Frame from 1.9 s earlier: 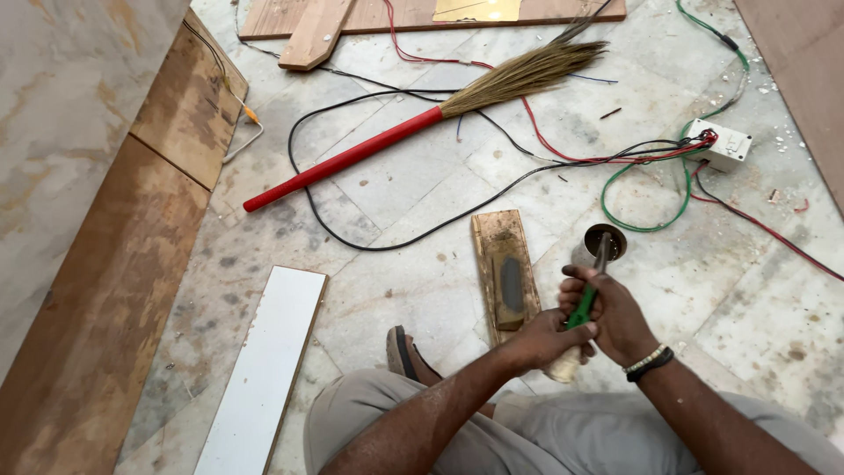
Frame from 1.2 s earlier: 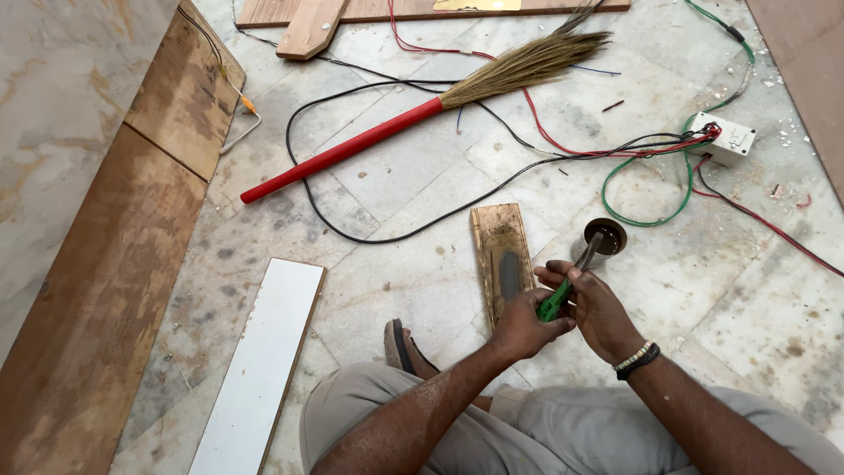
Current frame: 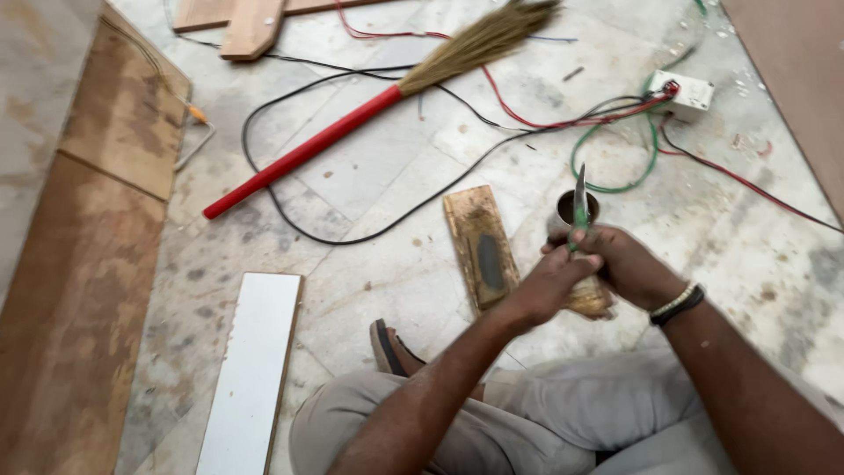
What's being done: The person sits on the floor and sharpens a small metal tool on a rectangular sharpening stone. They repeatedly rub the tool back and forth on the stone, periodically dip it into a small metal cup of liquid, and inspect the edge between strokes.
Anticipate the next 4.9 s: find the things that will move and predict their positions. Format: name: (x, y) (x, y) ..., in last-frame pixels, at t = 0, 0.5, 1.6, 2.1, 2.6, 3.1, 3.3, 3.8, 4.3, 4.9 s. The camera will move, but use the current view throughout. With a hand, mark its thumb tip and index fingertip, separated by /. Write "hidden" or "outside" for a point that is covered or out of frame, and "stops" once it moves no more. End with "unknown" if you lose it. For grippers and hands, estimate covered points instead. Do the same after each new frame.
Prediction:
chisel with green and wooden handle: (579, 240) (604, 247) (610, 209) (611, 206) (615, 205) (611, 203) (609, 203) (614, 201) (612, 203) (570, 229)
left hand: (592, 259)/(602, 262) (618, 251)/(642, 258) (574, 212)/(572, 221) (511, 254)/(497, 249) (527, 279)/(508, 267) (533, 286)/(512, 273) (535, 284)/(516, 272) (536, 284)/(516, 273) (539, 283)/(520, 275) (531, 234)/(544, 259)
right hand: (587, 234)/(561, 246) (602, 223)/(581, 256) (589, 212)/(590, 206) (595, 200)/(593, 204) (597, 198)/(598, 202) (593, 198)/(593, 201) (592, 198)/(593, 201) (596, 198)/(599, 202) (595, 198)/(598, 204) (562, 224)/(559, 209)

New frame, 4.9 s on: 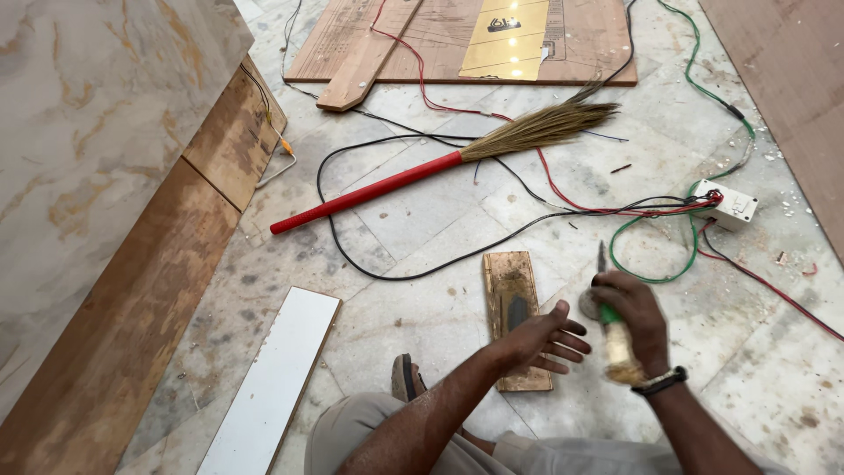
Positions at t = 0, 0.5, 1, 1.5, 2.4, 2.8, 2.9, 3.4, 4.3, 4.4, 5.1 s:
chisel with green and wooden handle: (608, 310) (556, 312) (582, 325) (575, 367) (578, 362) (580, 356) (581, 354) (580, 356) (587, 357) (592, 372) (585, 344)
left hand: (569, 310)/(581, 338) (578, 350)/(573, 347) (562, 385)/(531, 353) (523, 394)/(516, 330) (505, 389)/(526, 365) (513, 392)/(520, 331) (515, 394)/(519, 322) (512, 396)/(530, 349) (518, 395)/(531, 346) (519, 405)/(527, 339) (522, 386)/(522, 318)
right hand: (601, 305)/(598, 290) (584, 305)/(577, 286) (575, 313)/(562, 317) (560, 362)/(547, 336) (555, 355)/(531, 329) (546, 348)/(533, 334) (546, 347)/(534, 335) (548, 348)/(529, 335) (551, 346)/(532, 329) (554, 358)/(533, 338) (551, 333)/(534, 319)

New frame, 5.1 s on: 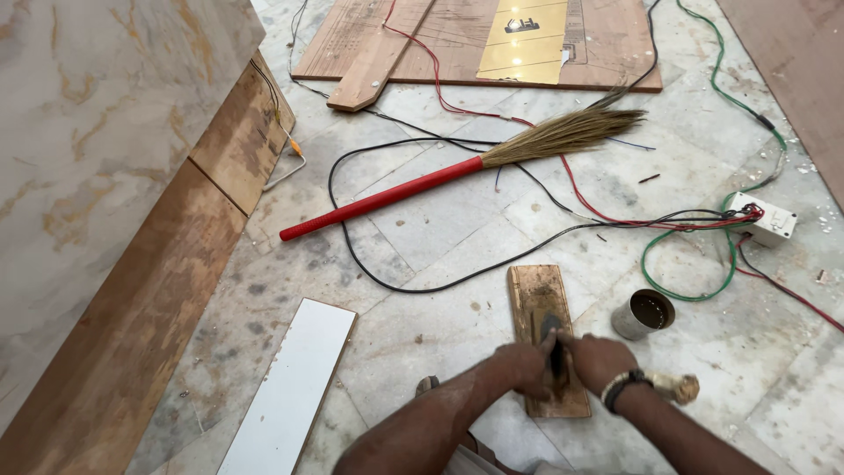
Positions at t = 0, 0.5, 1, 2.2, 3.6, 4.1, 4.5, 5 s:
chisel with green and wooden handle: (617, 363) (621, 362) (623, 360) (635, 388) (632, 373) (633, 380) (634, 356) (633, 359)
left hand: (550, 407)/(546, 333) (556, 409)/(550, 330) (553, 413)/(549, 337) (561, 429)/(556, 354) (550, 427)/(556, 347) (548, 426)/(557, 346) (554, 417)/(558, 335) (550, 414)/(557, 335)
right hand: (581, 350)/(560, 335) (582, 351)/(563, 337) (581, 350)/(562, 339) (591, 375)/(564, 355) (592, 364)/(564, 352) (593, 367)/(563, 352) (593, 354)/(569, 342) (594, 354)/(567, 341)

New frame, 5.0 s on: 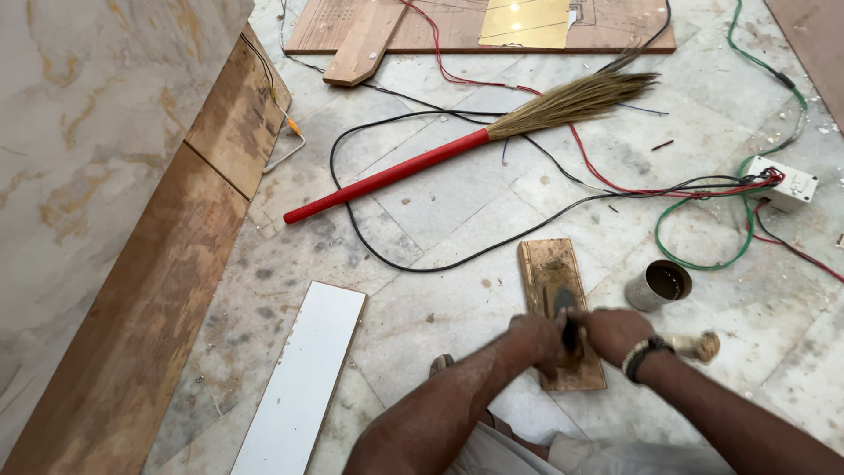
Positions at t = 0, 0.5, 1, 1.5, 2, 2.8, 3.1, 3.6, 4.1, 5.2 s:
chisel with green and wooden handle: (636, 331) (638, 336) (639, 337) (637, 338) (637, 350) (628, 319) (636, 350) (629, 342) (630, 343) (628, 330)

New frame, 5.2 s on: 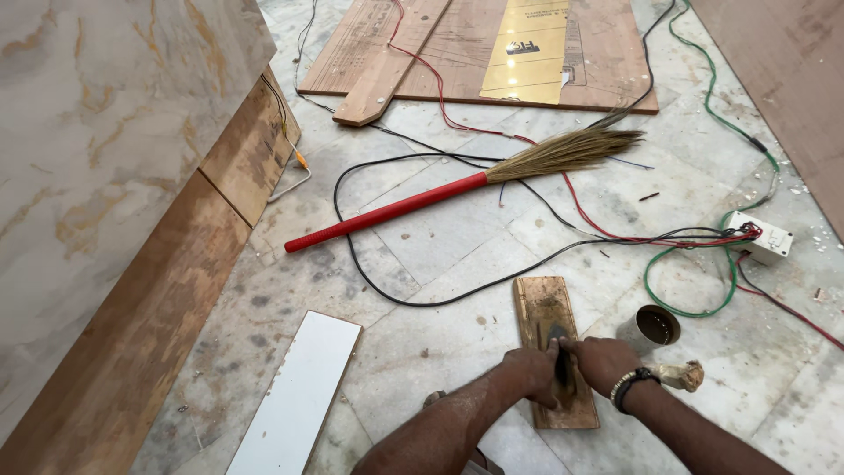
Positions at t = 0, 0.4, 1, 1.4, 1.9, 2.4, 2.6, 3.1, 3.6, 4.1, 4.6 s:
chisel with green and wooden handle: (624, 362) (628, 355) (628, 362) (628, 355) (628, 356) (629, 363) (633, 389) (631, 386) (630, 377) (626, 374) (625, 370)
left hand: (553, 417)/(548, 344) (555, 414)/(554, 341) (554, 419)/(550, 353) (563, 415)/(557, 348) (563, 419)/(554, 356) (559, 419)/(559, 378) (562, 442)/(547, 407) (550, 435)/(547, 389) (554, 428)/(550, 366) (552, 430)/(547, 357) (549, 420)/(545, 355)
right hand: (582, 357)/(563, 347) (582, 349)/(565, 339) (585, 358)/(563, 345) (585, 351)/(566, 341) (581, 356)/(564, 344) (584, 358)/(562, 344) (582, 379)/(561, 363) (579, 377)/(561, 363) (582, 368)/(564, 356) stops

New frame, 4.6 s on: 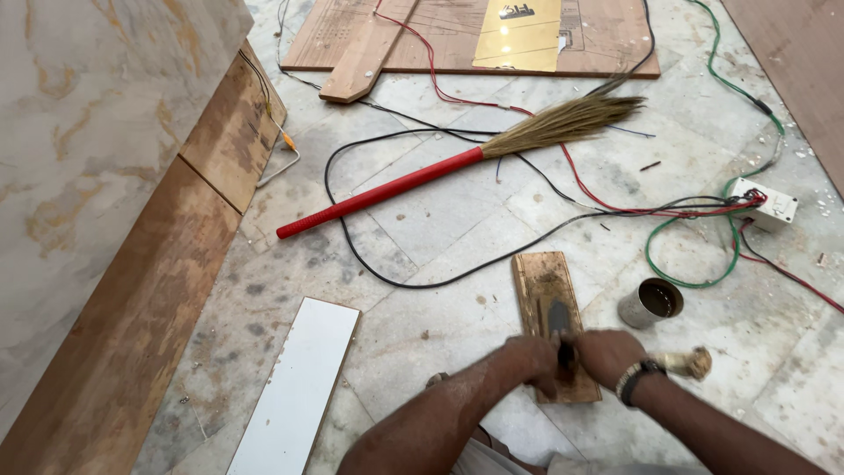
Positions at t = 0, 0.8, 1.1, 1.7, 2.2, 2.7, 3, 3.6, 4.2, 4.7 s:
chisel with green and wooden handle: (629, 351) (629, 343) (624, 326) (646, 409) (651, 408) (645, 411) (645, 412) (635, 403) (628, 399) (619, 398)
left hand: (553, 402)/(548, 337) (539, 388)/(550, 327) (557, 383)/(549, 311) (549, 318)/(547, 321) (626, 340)/(639, 340) (623, 338)/(631, 352) (616, 333)/(626, 348) (625, 345)/(619, 342) (624, 342)/(618, 336) (618, 337)/(618, 332)
right hand: (586, 343)/(564, 335) (586, 338)/(563, 327) (577, 319)/(561, 312) (614, 375)/(584, 359) (645, 358)/(617, 383) (636, 361)/(609, 384) (635, 360)/(607, 381) (623, 359)/(604, 371) (611, 362)/(592, 355) (602, 371)/(594, 347)

